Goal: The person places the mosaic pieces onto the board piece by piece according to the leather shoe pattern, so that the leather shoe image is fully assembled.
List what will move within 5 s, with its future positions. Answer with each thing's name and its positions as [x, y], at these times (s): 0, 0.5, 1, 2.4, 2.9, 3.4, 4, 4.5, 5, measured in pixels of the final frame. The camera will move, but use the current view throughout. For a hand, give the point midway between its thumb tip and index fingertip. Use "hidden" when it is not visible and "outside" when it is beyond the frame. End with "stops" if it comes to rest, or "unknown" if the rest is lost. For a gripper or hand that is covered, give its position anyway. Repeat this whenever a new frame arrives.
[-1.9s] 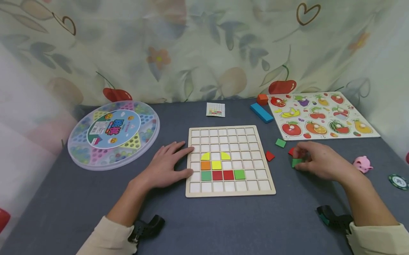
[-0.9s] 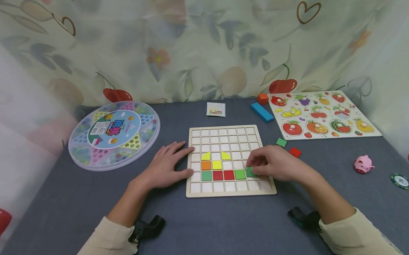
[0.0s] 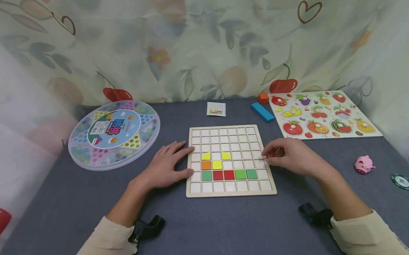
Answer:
green square tile: [281, 143] [281, 143] [282, 143] [228, 163] stops
red square tile: [296, 152] [296, 152] [296, 152] [296, 152] [296, 152] [296, 152] [296, 152] [299, 151] [279, 150]
right hand: [262, 158] [277, 144] [277, 144] [227, 160] [227, 162] [249, 153] [285, 150] [293, 152] [273, 148]

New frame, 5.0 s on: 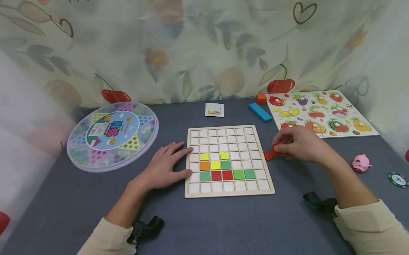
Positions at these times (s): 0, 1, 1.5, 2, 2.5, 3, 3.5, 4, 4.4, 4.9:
red square tile: [277, 150] [237, 164] stops
red quarter-circle tile: [268, 156] hidden hidden [268, 154] hidden hidden hidden [251, 164] [247, 165] [246, 165]
right hand: [271, 148] [235, 161] [240, 157] [258, 155] [265, 156] [265, 154] [263, 152] [245, 158] [242, 161] [242, 160]

